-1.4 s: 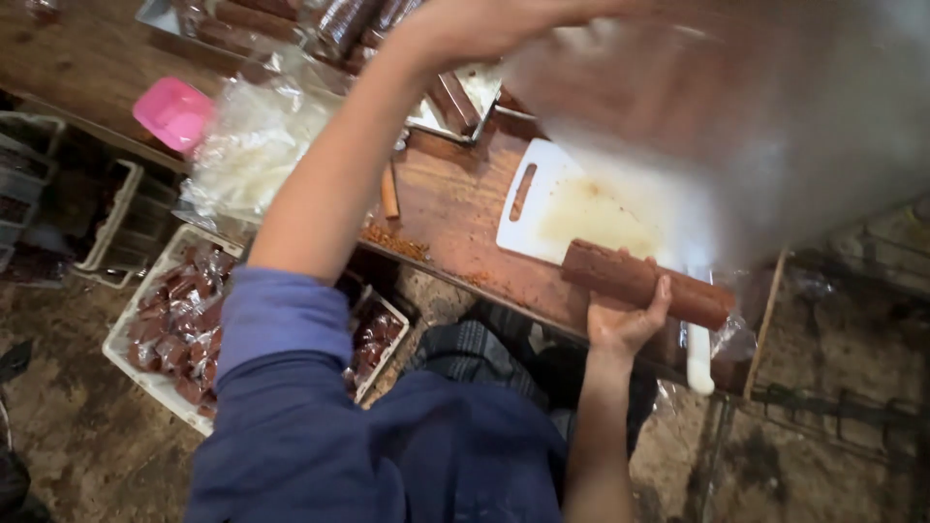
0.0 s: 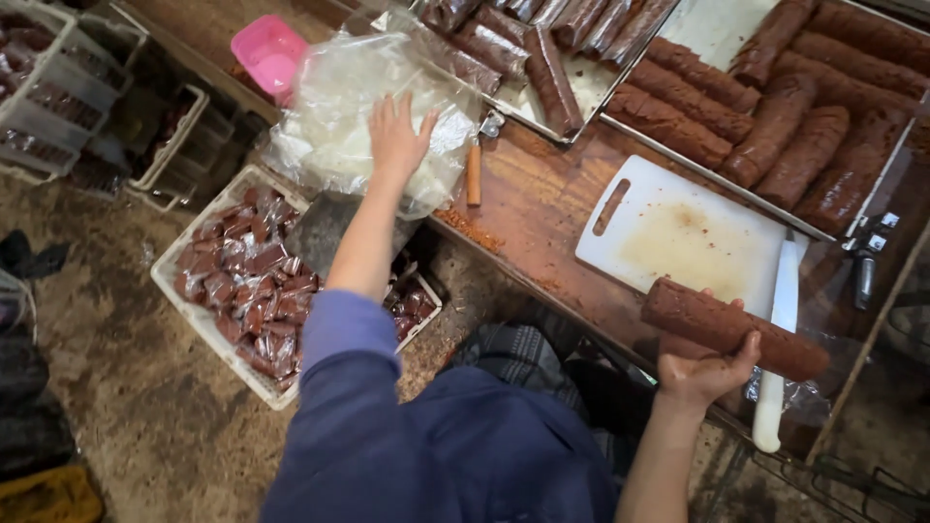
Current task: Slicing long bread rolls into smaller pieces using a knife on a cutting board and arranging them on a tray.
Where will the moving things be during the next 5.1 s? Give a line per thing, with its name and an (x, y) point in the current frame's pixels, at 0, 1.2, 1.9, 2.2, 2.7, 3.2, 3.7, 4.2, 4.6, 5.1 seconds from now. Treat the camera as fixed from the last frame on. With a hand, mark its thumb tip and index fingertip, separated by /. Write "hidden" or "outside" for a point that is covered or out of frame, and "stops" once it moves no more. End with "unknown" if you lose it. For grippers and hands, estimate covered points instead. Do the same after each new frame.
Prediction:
long brown bread roll: (734, 331) (685, 228) (685, 255) (689, 250) (687, 250) (673, 247) (681, 243) (674, 244) (680, 242) (689, 239)
long knife with white handle: (780, 341) (776, 330) (849, 402) (855, 375) (869, 376) (857, 368) (880, 440) (725, 377) (718, 351) (714, 322)
left hand: (435, 109)/(408, 90) (687, 261)/(696, 226) (692, 282)/(706, 245) (698, 279)/(707, 243) (698, 278)/(704, 242) (688, 281)/(713, 242) (724, 267)/(741, 240) (723, 268)/(736, 252) (723, 269)/(739, 248) (728, 260)/(739, 244)
right hand: (754, 335)/(741, 311) (755, 413)/(789, 386) (790, 408)/(788, 399) (795, 397)/(786, 385) (799, 398)/(788, 385) (782, 377)/(775, 392) (769, 432)/(808, 422) (702, 438)/(735, 403) (699, 417)/(727, 383) (697, 381)/(728, 343)

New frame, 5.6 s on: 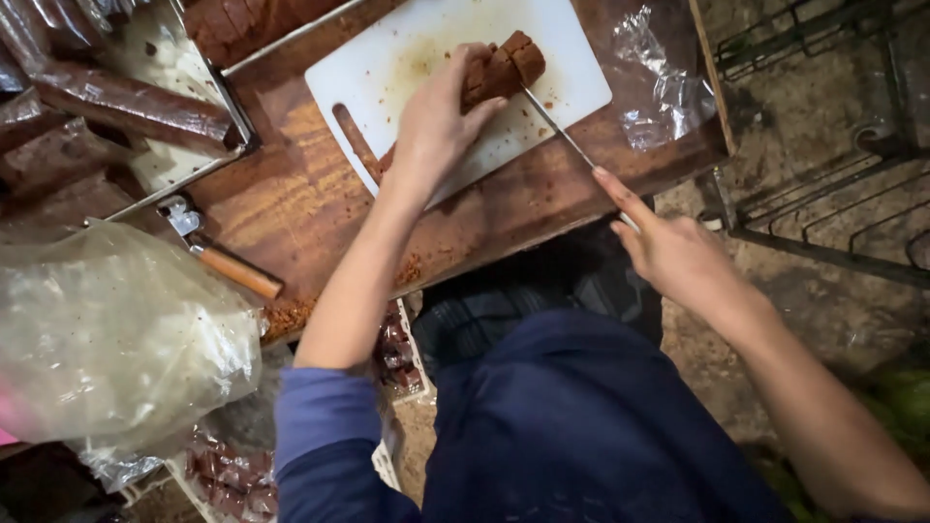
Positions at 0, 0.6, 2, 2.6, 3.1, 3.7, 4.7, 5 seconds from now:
long knife with white handle: (570, 145) (533, 122) (486, 97) (540, 161) (539, 172) (477, 120) (516, 174) (457, 122)
left hand: (505, 104)/(490, 57) (496, 106)/(484, 73) (478, 113)/(467, 84) (476, 126)/(460, 84) (463, 134)/(454, 99) (456, 121)/(444, 97) (456, 148)/(441, 115) (447, 136)/(433, 109)
right hand: (619, 238)/(607, 167) (581, 209)/(566, 146) (527, 178)/(506, 107) (596, 244)/(569, 177) (607, 269)/(581, 192) (535, 199)/(509, 144) (573, 266)/(550, 192) (518, 200)/(491, 144)

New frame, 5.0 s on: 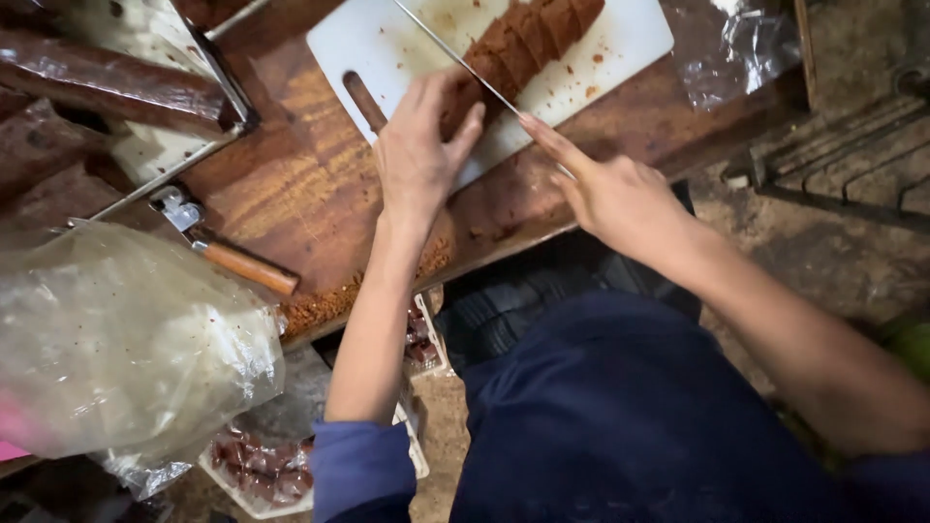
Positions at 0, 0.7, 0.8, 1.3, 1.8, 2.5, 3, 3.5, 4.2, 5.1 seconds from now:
long brown bread roll: (491, 70) (497, 78) (495, 72) (498, 76) (499, 85) (500, 74) (487, 89) (487, 87) (492, 70) (473, 69)
long knife with white handle: (491, 90) (555, 148) (551, 149) (476, 98) (545, 166) (446, 113) (519, 191) (522, 195) (491, 194) (710, 96)
left hand: (480, 108)/(465, 75) (472, 141)/(452, 93) (472, 140)/(453, 93) (472, 131)/(453, 96) (473, 156)/(444, 97) (458, 155)/(444, 119) (458, 168)/(430, 127) (445, 167)/(418, 138) (427, 164)/(400, 138) (427, 159)/(381, 111)
right hand: (561, 180)/(532, 116) (636, 257)/(606, 184) (630, 258)/(602, 188) (534, 181)/(497, 118) (616, 259)/(581, 194) (514, 210)/(476, 138) (589, 284)/(557, 231) (597, 297)/(565, 227) (554, 269)/(522, 222) (744, 205)/(758, 116)

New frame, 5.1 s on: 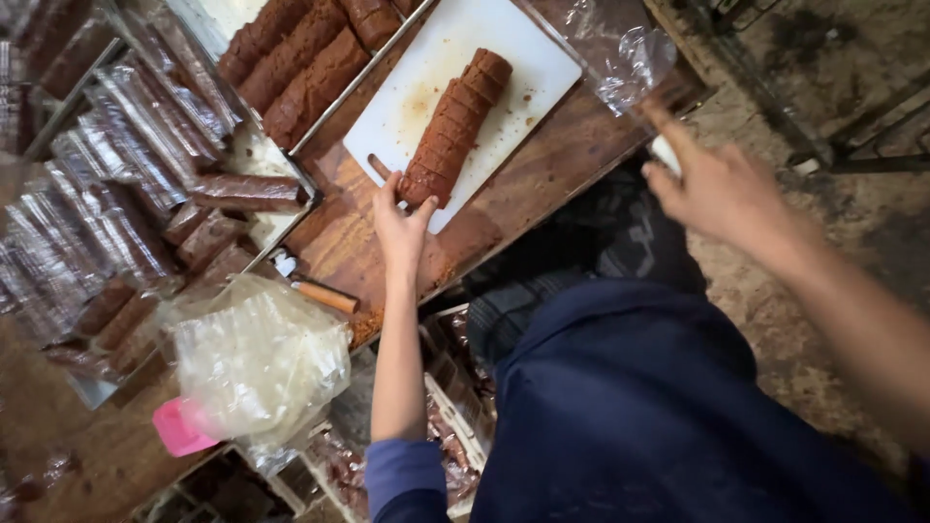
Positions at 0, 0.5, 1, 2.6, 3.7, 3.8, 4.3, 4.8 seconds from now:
long brown bread roll: (453, 128) (476, 128) (471, 136) outside (213, 21) stops
long brown bread roll: (138, 240) (138, 240) (138, 240) (138, 240) hidden hidden (337, 167) (507, 131)
long knife with white handle: (625, 96) (552, 26) (588, 39) stops
clear plastic wrapping sheet: (138, 240) (138, 240) (138, 240) (138, 240) hidden hidden (347, 161) (514, 114)
left hand: (436, 196)/(400, 171) (458, 198)/(420, 167) (471, 199)/(434, 177) outside (205, 243)/(176, 246) (200, 245)/(179, 250) (363, 188)/(369, 157) (520, 175)/(488, 124)
right hand: (650, 168)/(646, 100) (589, 103)/(530, 38) (527, 94)/(481, 65) outside (573, 212)/(554, 200) (561, 220)/(543, 207) (444, 171)/(427, 161) (502, 151)/(479, 143)

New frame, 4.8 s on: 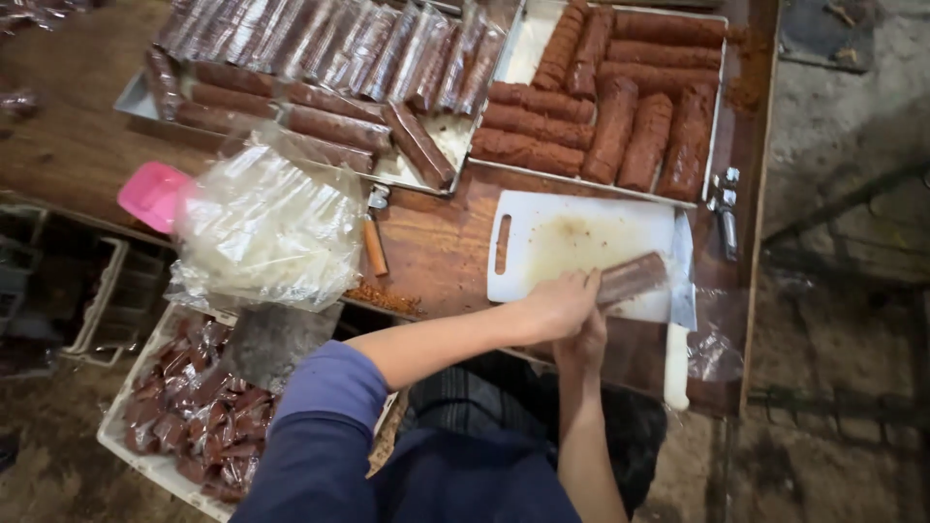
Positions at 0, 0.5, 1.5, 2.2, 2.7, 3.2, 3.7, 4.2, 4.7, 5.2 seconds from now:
long brown bread roll: (607, 286) (604, 283) (581, 256) (580, 259) (574, 255) (580, 253) (570, 250) stops
long knife with white handle: (682, 307) (682, 307) (682, 307) (691, 292) (647, 345) (635, 265) (637, 330) (626, 322) (619, 332) (618, 317)
clear plastic wrapping sheet: (618, 283) (576, 160) (274, 215) (325, 225) stops
left hand: (574, 318)/(592, 271) (548, 165)/(523, 85) (380, 203)/(370, 166) (595, 289)/(601, 242) (617, 275)/(628, 253) (619, 270)/(626, 253) (602, 274)/(618, 249) (600, 277)/(609, 251) (604, 264)/(607, 241) (584, 271)/(598, 247)
right hand: (589, 292)/(580, 272) (604, 295)/(585, 283) (610, 289)/(604, 240) (676, 364)/(697, 317) (648, 422)/(663, 381) (625, 332)/(633, 291) (636, 409)/(643, 359) (619, 390)/(635, 342) (612, 397)/(630, 354) (611, 388)/(624, 338)

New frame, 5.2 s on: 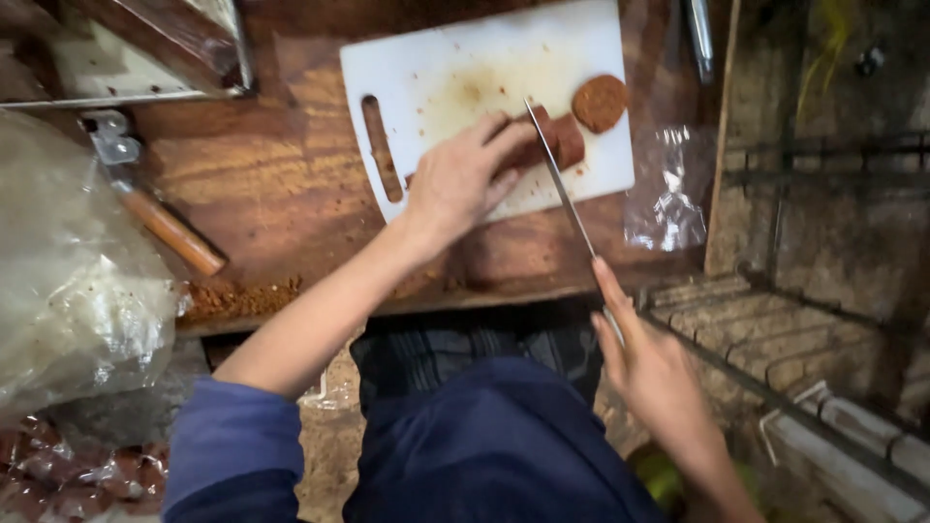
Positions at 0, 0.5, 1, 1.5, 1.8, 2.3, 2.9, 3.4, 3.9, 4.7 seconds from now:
long knife with white handle: (578, 225) (551, 184) (589, 264) (540, 188) (537, 213) (567, 261) (504, 181) (544, 261) (482, 180) (510, 266)
left hand: (520, 169)/(533, 131) (525, 161)/(530, 126) (513, 184)/(518, 141) (512, 177)/(518, 142) (512, 171)/(515, 134) (497, 184)/(498, 145) (496, 177)/(494, 145) (467, 204)/(479, 158) (478, 187)/(477, 160) (459, 207)/(459, 170)
right hand: (593, 328)/(598, 265) (565, 281)/(563, 220) (600, 366)/(610, 298) (553, 284)/(558, 220) (546, 303)/(545, 242) (584, 360)/(591, 293) (523, 280)/(521, 218) (567, 358)/(558, 298) (504, 272)/(495, 210) (532, 357)/(534, 290)

